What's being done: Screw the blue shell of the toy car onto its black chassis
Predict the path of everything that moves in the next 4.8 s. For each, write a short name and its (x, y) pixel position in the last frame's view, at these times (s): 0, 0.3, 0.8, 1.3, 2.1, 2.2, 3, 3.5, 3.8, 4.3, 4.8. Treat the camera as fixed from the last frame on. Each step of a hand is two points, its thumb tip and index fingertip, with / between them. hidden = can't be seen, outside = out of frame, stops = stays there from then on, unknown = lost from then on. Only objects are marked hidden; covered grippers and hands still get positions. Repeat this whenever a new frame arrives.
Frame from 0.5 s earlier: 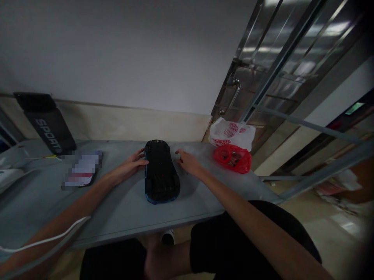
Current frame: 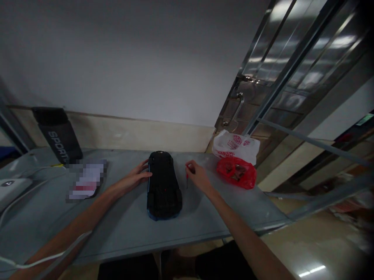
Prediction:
small red-handled screwdriver: (188, 173) (181, 161) (180, 154) (179, 158) stops
right hand: (188, 169)/(186, 168) (184, 158)/(183, 157) (184, 160)/(185, 158) (181, 164)/(182, 160) (180, 163)/(179, 161) (181, 163)/(178, 161) (179, 165)/(175, 162) stops

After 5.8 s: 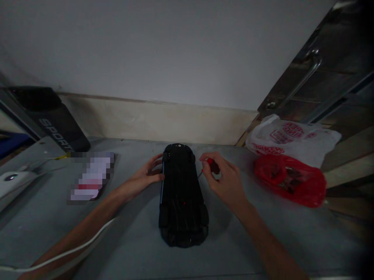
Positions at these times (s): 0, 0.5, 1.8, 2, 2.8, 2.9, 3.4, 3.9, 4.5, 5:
small red-handled screwdriver: (207, 164) (207, 167) (204, 171) (203, 168) (167, 165) stops
right hand: (204, 164)/(201, 162) (212, 159)/(204, 157) (202, 166)/(210, 175) (202, 161)/(203, 167) (162, 167)/(165, 170) (162, 166)/(166, 169) (165, 164)/(167, 165) (167, 164)/(169, 166) (164, 163)/(169, 166) (163, 165)/(164, 165)

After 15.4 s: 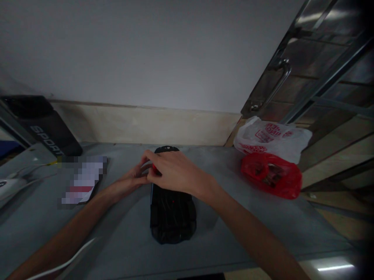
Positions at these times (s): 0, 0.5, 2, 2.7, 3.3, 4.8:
small red-handled screwdriver: (154, 169) (154, 167) (155, 168) (154, 167) (154, 170) (197, 175)
right hand: (149, 170)/(144, 164) (152, 169)/(143, 162) (152, 170)/(145, 163) (151, 168)/(144, 162) (151, 170)/(145, 166) (196, 178)/(192, 176)

